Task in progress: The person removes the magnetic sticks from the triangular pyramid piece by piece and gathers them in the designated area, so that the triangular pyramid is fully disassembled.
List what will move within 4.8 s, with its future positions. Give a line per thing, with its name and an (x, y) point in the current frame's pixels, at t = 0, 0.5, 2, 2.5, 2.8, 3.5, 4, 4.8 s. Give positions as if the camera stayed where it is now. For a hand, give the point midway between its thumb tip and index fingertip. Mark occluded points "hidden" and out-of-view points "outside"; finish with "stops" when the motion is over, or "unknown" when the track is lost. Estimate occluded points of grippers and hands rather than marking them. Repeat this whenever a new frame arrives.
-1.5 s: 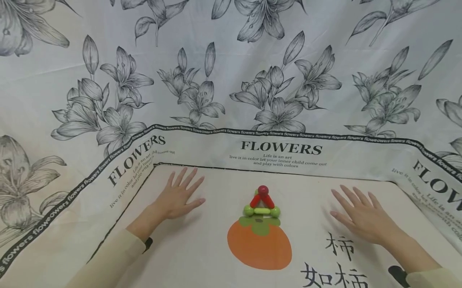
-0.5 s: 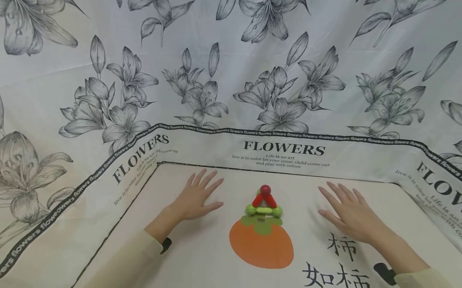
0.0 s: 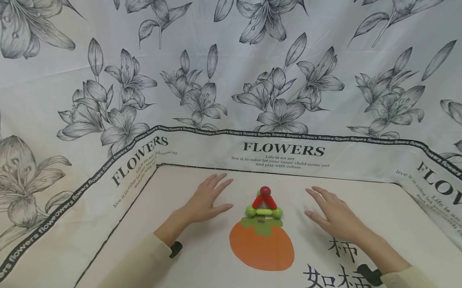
red magnetic ball: (265, 191) (265, 191) (266, 191) (266, 191) (266, 191) (257, 186) (251, 187) (236, 196)
blue magnetic stick: hidden hidden hidden hidden hidden hidden (256, 194) (246, 197)
red magnetic stick: (258, 202) (258, 202) (258, 202) (258, 202) (258, 202) (254, 201) (251, 201) (245, 206)
red magnetic stick: (271, 202) (271, 202) (270, 199) (270, 199) (270, 199) (279, 200) (284, 204) (289, 208)
left hand: (239, 191) (244, 186) (274, 190) (276, 191) (275, 192) (267, 185) (261, 186) (246, 196)
right hand: (312, 200) (299, 198) (276, 202) (275, 202) (275, 203) (282, 204) (288, 207) (294, 210)

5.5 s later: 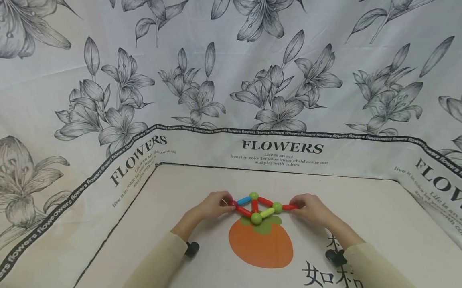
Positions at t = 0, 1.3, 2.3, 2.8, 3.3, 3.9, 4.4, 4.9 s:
red magnetic ball: (235, 205) (233, 205) (233, 207) (233, 207) (232, 207) (232, 206) (232, 203) (232, 194)
left hand: (242, 205) (242, 206) (242, 208) (241, 208) (241, 208) (241, 208) (241, 205) (241, 195)
right hand: (296, 209) (253, 198) (248, 201) (251, 200) (256, 206) (249, 215) stops

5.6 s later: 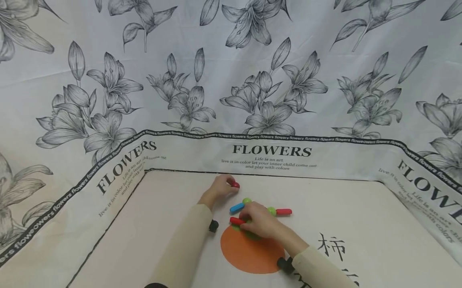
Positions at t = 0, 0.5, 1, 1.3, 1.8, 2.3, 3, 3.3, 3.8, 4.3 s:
blue magnetic stick: (237, 207) (237, 207) (237, 207) (237, 207) (237, 206) (237, 205) (232, 204) (209, 193) (189, 191) (188, 192)
left hand: (244, 186) (243, 186) (234, 191) (235, 198) (242, 207) (243, 209) (235, 205) (215, 196) (195, 193) (193, 194)
right hand: (246, 223) (248, 221) (256, 210) (258, 201) (253, 200) stops

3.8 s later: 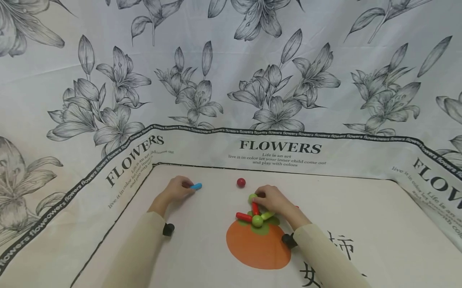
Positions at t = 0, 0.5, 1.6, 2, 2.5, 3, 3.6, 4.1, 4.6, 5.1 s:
red magnetic stick: (244, 217) (244, 217) (244, 217) (244, 216) (245, 217) (243, 213) (223, 206) (189, 201) (170, 199) (171, 200)
left hand: (201, 188) (200, 190) (238, 208) (250, 218) (251, 218) (249, 216) (229, 208) (197, 203) (178, 202) (178, 202)
right hand: (259, 198) (260, 198) (262, 219) stops

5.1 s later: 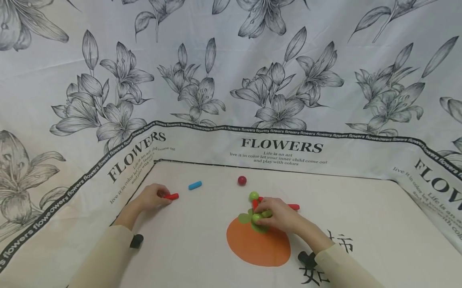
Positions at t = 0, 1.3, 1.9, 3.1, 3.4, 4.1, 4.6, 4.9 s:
red magnetic stick: (255, 205) (255, 205) (255, 205) (256, 219) (258, 219) (258, 220) (257, 219) (254, 217)
red magnetic stick: (261, 199) (261, 199) (264, 199) (260, 209) stops
lime green magnetic stick: (266, 214) (266, 214) (266, 214) (270, 222) (271, 221) (272, 221) (271, 224) hidden
green magnetic ball: (253, 196) (253, 196) (253, 196) (249, 208) stops
green magnetic ball: (257, 218) (257, 219) (257, 219) (265, 231) stops
left hand: (179, 199) (218, 194) (249, 201) (258, 210) stops
right hand: (262, 218) (273, 202) (270, 203) (265, 212) (267, 210) (270, 208) (266, 211) (262, 217)

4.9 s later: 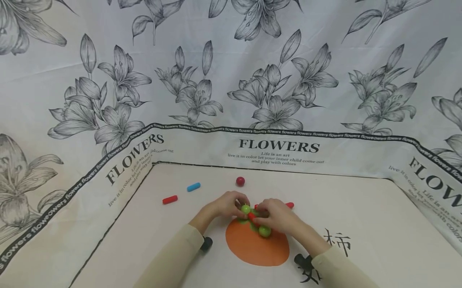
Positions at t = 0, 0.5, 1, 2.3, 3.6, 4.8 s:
green magnetic ball: (245, 210) (246, 209) (244, 207) (230, 178) stops
left hand: (255, 212) (255, 212) (254, 209) (239, 179) (257, 216) (255, 220)
right hand: (260, 217) (259, 223) (259, 223) (257, 220) (266, 226) (267, 227)

